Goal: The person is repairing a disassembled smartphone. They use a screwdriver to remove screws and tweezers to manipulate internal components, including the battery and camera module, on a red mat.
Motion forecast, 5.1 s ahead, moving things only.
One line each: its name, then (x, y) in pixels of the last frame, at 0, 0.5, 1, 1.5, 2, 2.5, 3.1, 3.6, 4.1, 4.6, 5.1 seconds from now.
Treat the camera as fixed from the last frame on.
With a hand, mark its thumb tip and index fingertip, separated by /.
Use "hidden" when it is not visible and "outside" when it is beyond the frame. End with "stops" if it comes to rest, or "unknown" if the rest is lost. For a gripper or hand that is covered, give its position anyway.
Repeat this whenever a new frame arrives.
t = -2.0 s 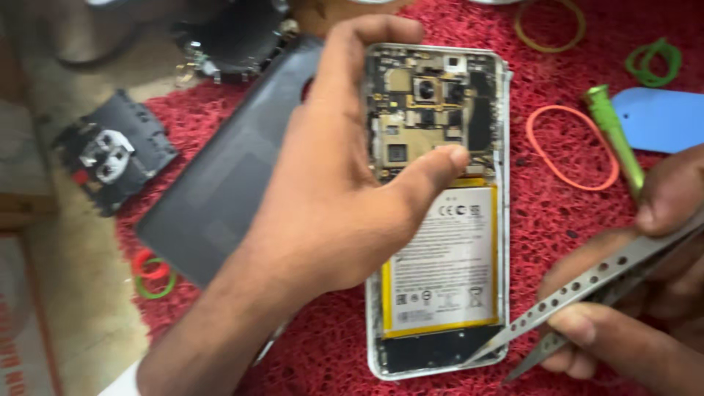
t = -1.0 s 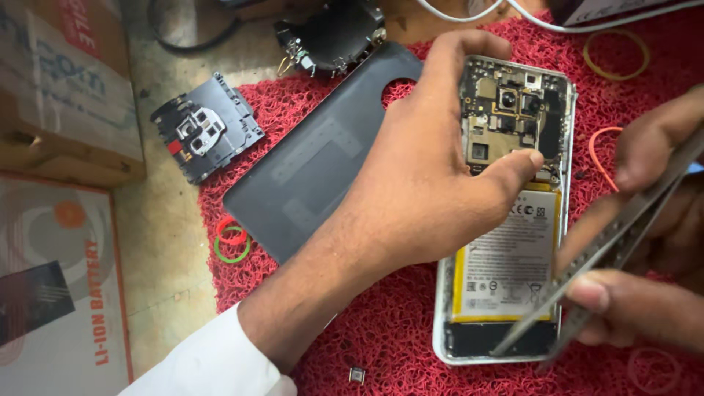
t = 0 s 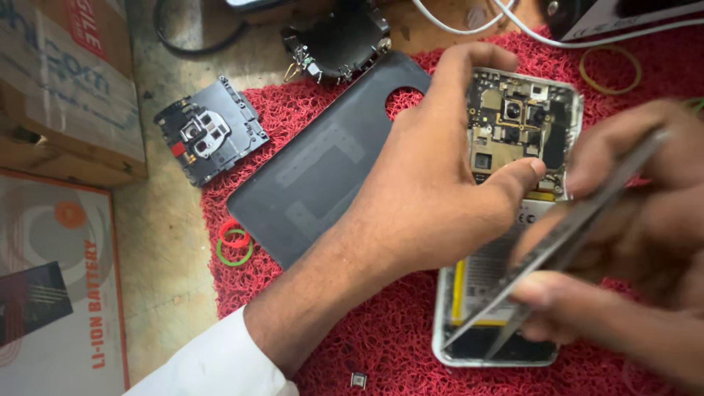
perforated metal tweezers: (568, 231) (573, 243) (583, 253) (561, 241) (598, 243) (641, 237) (697, 223) (669, 245) (685, 240) (681, 233) (688, 283)
left hand: (532, 164)/(510, 61) (539, 163)/(514, 57) (539, 162)/(514, 57) (531, 162)/(512, 59) (538, 156)/(515, 55) (537, 155)/(509, 54) (536, 150)/(512, 53) (538, 152)/(513, 50) (538, 150)/(511, 44) (543, 149)/(518, 34) (535, 152)/(510, 46)
right hand: (527, 252)/(551, 216) (557, 270)/(597, 188) (548, 263)/(592, 191) (551, 271)/(579, 192) (584, 274)/(613, 200) (636, 263)/(668, 188) (675, 259)/outside (657, 275)/(702, 198) (653, 272)/(684, 182) (655, 266)/(671, 185) (651, 315)/(685, 264)

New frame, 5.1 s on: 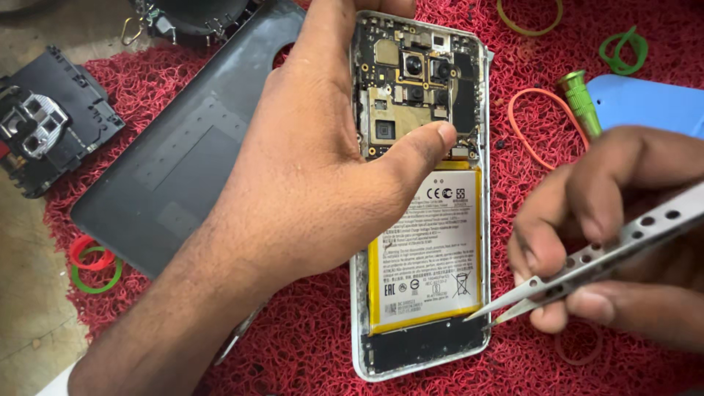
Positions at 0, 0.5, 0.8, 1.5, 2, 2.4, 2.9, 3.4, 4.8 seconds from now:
perforated metal tweezers: (600, 259) (614, 300) (614, 299) (603, 294) (605, 287) (587, 338) (584, 336) (593, 327) (579, 368)
left hand: (442, 128)/outside (448, 123)/outside (443, 127)/outside (447, 127)/outside (445, 128)/(408, 3) (442, 128)/outside (445, 128)/outside (448, 128)/outside (454, 125)/outside
right hand: (567, 294)/(597, 240) (563, 346)/(593, 301) (567, 342)/(584, 301) (566, 331)/(584, 297) (573, 348)/(588, 308) (583, 373)/(600, 343) (563, 357)/(593, 327) (572, 355)/(588, 324) (577, 371)/(602, 371)

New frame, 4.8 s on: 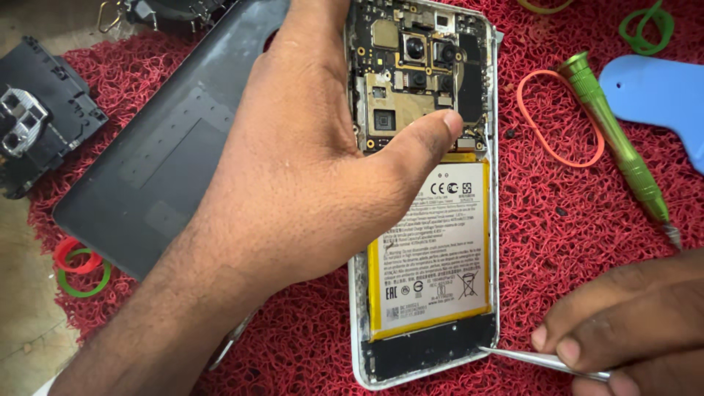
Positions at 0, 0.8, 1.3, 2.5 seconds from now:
perforated metal tweezers: (594, 373) (628, 341) outside (520, 288)
left hand: (449, 119)/outside (444, 124)/outside (477, 134)/outside (481, 135)/(448, 8)
right hand: (593, 375)/(620, 377) (596, 361)/(643, 336) (600, 333)/(630, 313) (574, 328)/(547, 294)

